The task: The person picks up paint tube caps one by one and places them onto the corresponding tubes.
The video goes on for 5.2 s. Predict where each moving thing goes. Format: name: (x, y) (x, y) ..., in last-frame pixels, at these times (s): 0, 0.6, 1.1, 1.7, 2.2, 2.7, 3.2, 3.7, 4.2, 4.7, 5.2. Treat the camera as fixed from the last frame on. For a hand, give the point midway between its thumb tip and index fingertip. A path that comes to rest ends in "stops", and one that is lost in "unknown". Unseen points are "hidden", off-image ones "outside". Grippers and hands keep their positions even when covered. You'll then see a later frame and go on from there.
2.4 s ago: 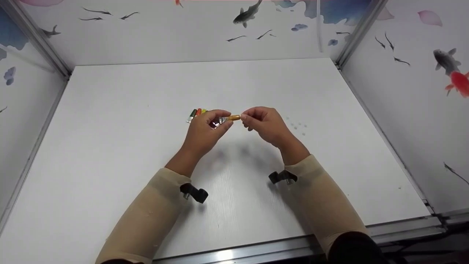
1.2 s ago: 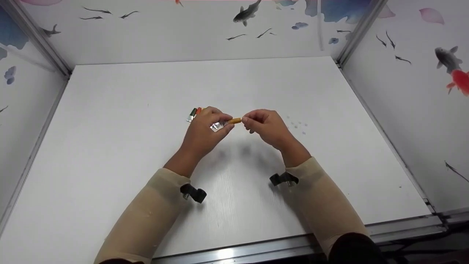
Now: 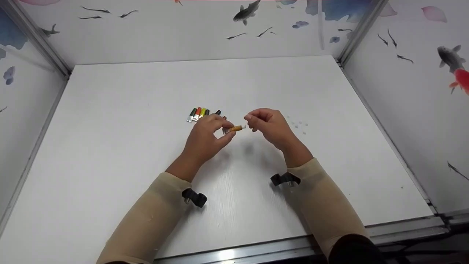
ochre paint tube: (234, 129) (237, 142) (238, 149) (237, 152) stops
small white tube cap: (244, 127) (247, 140) (248, 147) (248, 152) stops
left hand: (237, 132) (242, 143) (242, 149) (242, 153) (241, 156) (241, 155) (242, 148) (226, 129) (223, 125) stops
right hand: (249, 121) (252, 117) (254, 116) (257, 115) (258, 116) (258, 115) (264, 112) (277, 111) (288, 112) (297, 113) (301, 113)

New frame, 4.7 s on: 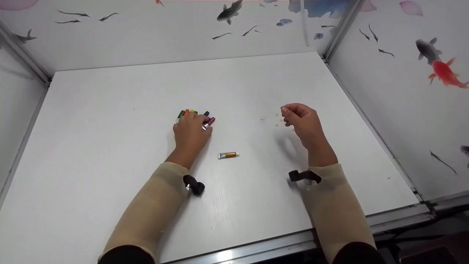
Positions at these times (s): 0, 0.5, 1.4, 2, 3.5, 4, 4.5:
left hand: (212, 124) (214, 125) (214, 125) (214, 127) (221, 126) stops
right hand: (284, 111) (288, 111) (292, 112) (290, 114) (297, 125) (298, 129) (297, 131)

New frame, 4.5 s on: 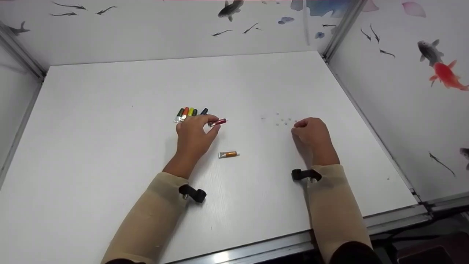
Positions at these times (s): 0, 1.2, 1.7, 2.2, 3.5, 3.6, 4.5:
small white tube cap: (294, 128) (268, 112) (257, 110) (247, 110) (235, 116) stops
right hand: (297, 130) (271, 114) (260, 112) (250, 112) (238, 118) stops

